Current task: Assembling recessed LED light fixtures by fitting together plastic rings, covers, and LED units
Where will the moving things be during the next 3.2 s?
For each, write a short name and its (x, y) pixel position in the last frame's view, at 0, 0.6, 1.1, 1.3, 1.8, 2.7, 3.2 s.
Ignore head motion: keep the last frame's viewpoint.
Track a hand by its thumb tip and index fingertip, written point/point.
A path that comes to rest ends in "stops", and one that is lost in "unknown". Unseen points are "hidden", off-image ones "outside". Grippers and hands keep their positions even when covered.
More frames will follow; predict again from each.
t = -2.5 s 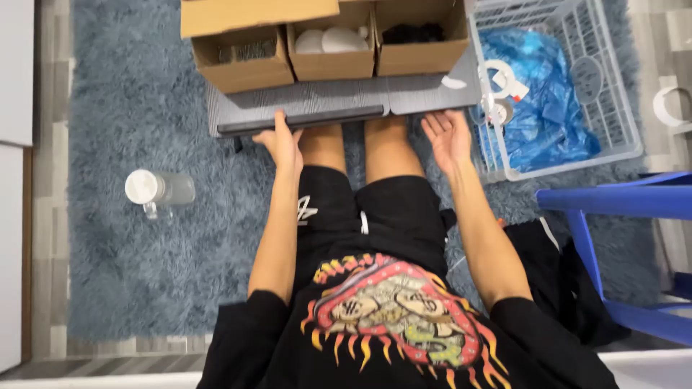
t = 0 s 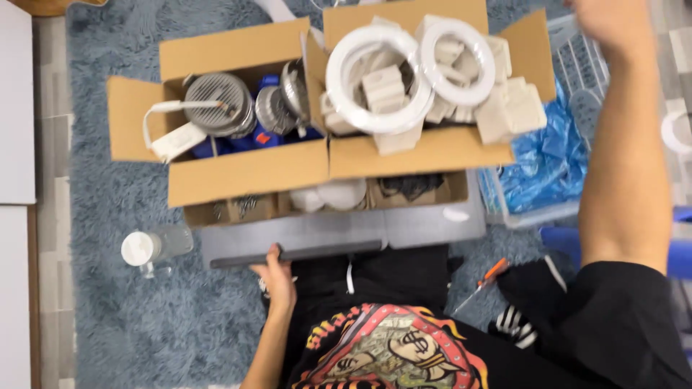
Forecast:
grey lap table: (344, 231) (341, 240) (342, 238) (344, 241) (343, 240) (342, 231) (382, 234)
small white plastic ring: hidden (407, 23) (414, 23) hidden hidden (545, 159) (500, 175)
left hand: (274, 246)/(251, 252) (270, 265)/(257, 259) (269, 261)/(254, 255) (269, 262)/(252, 256) (272, 258)/(262, 264) (275, 248)/(270, 248) (332, 280)/(326, 267)

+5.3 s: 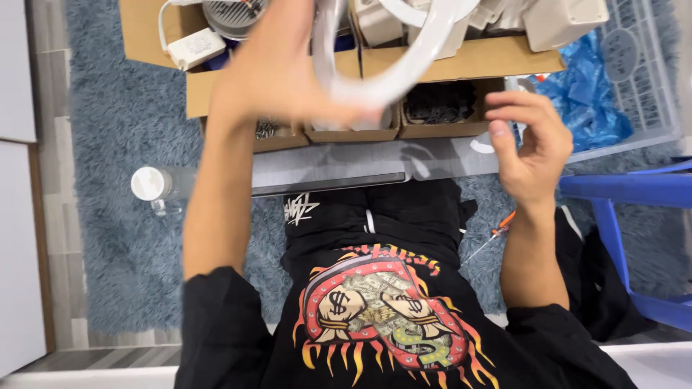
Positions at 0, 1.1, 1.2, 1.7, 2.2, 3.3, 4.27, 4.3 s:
frosted white diffuser disc: hidden hidden hidden (366, 109) (357, 111) (352, 174) (360, 175) (360, 175)
right hand: (493, 118)/(488, 119) (386, 199)/(378, 196) (384, 198)/(376, 196) (384, 193)/(372, 190) (387, 191)/(375, 189) (386, 198)/(385, 176) (390, 195)/(392, 172) (390, 195)/(392, 172)

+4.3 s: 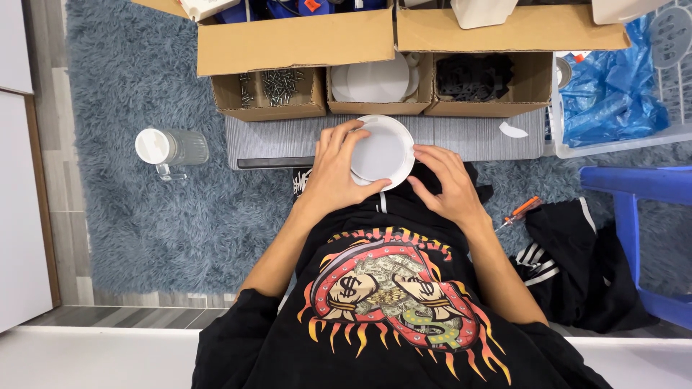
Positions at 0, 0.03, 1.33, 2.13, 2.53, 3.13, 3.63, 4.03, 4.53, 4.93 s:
large white trim ring: (377, 152) (377, 153) (365, 170) (365, 170) (365, 170) (365, 170) (365, 170) (365, 170) (367, 166) (369, 161)
grey finned LED unit with wired driver: hidden hidden hidden hidden (101, 229) (354, 230) (391, 182) (383, 148) stops
right hand: (408, 177)/(413, 152) (409, 177)/(413, 152) (424, 168)/(419, 151) (423, 166)/(424, 150) (431, 187)/(431, 169) (376, 253)/(405, 219) (414, 187)/(425, 162) (400, 162)/(411, 126) (399, 148)/(397, 126) (398, 151)/(397, 131)

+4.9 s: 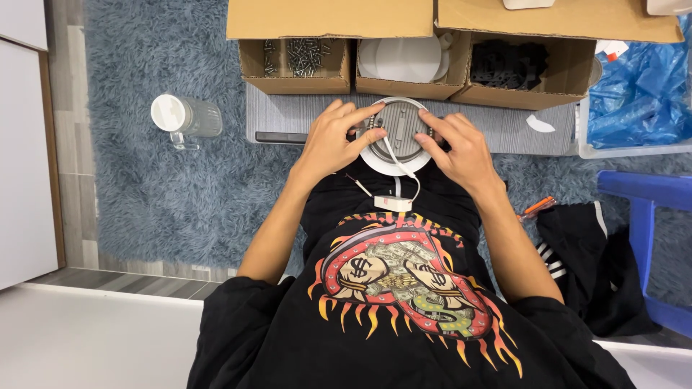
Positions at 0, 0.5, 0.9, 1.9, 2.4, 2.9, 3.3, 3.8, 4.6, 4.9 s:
large white trim ring: (396, 137) (396, 137) (397, 136) (412, 136) (464, 174) (481, 169) (439, 146) (427, 138) (428, 139) (414, 143)
grey finned LED unit with wired driver: (398, 131) (398, 133) (399, 132) (408, 135) (424, 171) (441, 164) (421, 136) (357, 129) (391, 136) (391, 136)
left hand: (383, 132)/(382, 106) (381, 136)/(381, 110) (385, 138)/(391, 113) (421, 162)/(420, 109) (439, 205)/(448, 134) (461, 208)/(461, 132) (443, 157)/(435, 99) (387, 158)/(352, 86) (415, 170)/(386, 102) (415, 166)/(385, 101)
right hand: (419, 135)/(419, 114) (416, 137)/(416, 116) (415, 137)/(418, 116) (452, 129)/(456, 108) (436, 248)/(472, 118) (478, 221)/(487, 99) (483, 143)/(440, 100) (469, 131)/(435, 112) (442, 175)/(451, 139) (442, 156)/(450, 128)

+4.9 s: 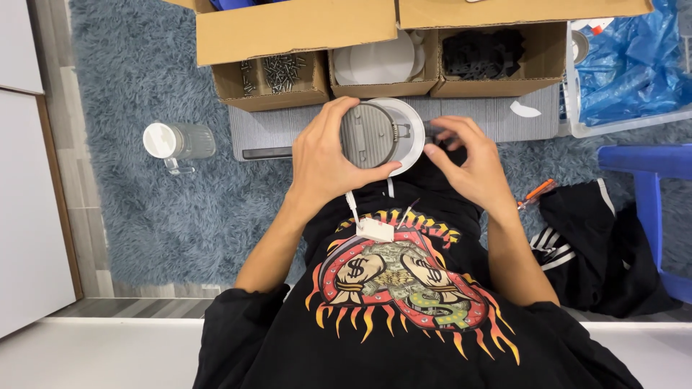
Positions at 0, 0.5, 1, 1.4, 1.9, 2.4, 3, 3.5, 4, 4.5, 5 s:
large white trim ring: (394, 136) (394, 136) (385, 142) (386, 138) (385, 138) (386, 138) (388, 134) (388, 134) (418, 157) (435, 207) (434, 206)
grey finned LED unit with wired driver: (368, 136) (386, 130) (385, 131) (385, 132) (384, 133) (386, 132) (390, 131) (390, 131) (398, 155) (404, 186) (410, 183)
left hand: (396, 163)/(357, 102) (404, 155)/(377, 97) (382, 144)/(373, 103) (386, 143)/(375, 103) (382, 145)/(372, 105) (381, 146)/(373, 109) (412, 161)/(403, 104) (413, 155)/(404, 103) (421, 170)/(416, 117) (423, 216)/(422, 143) (411, 211)/(421, 140)
right hand: (425, 149)/(430, 120) (406, 128)/(410, 105) (405, 128)/(408, 110) (406, 128)/(408, 109) (403, 129)/(405, 109) (402, 131)/(404, 109) (400, 131)/(405, 109) (405, 127)/(411, 108) (454, 170)/(445, 101) (404, 248)/(459, 126) (419, 247)/(462, 121)

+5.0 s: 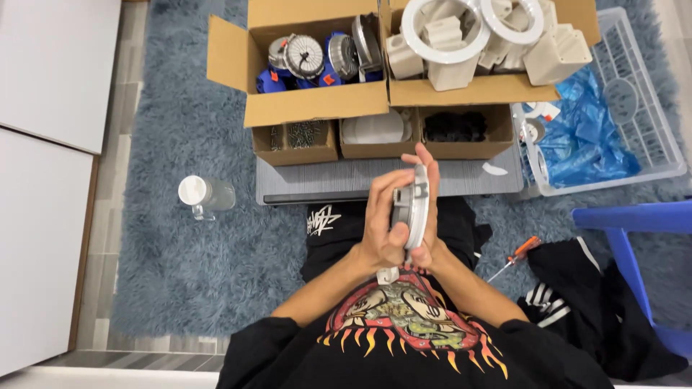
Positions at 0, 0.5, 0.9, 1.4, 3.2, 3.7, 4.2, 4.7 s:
large white trim ring: (418, 207) (425, 203) (421, 199) (407, 193) hidden hidden (587, 57) (587, 57)
left hand: (404, 228)/(411, 177) (415, 222)/(414, 165) (413, 211)/(412, 162) (431, 230)/(396, 161) (461, 264)/(462, 259) (449, 276)/(454, 267) (440, 277)/(446, 267) (437, 276)/(444, 266)
right hand: (412, 260)/(439, 163) (426, 230)/(435, 144) (437, 232)/(434, 149) (436, 218)/(396, 206) (582, 98)/(592, 101) unknown

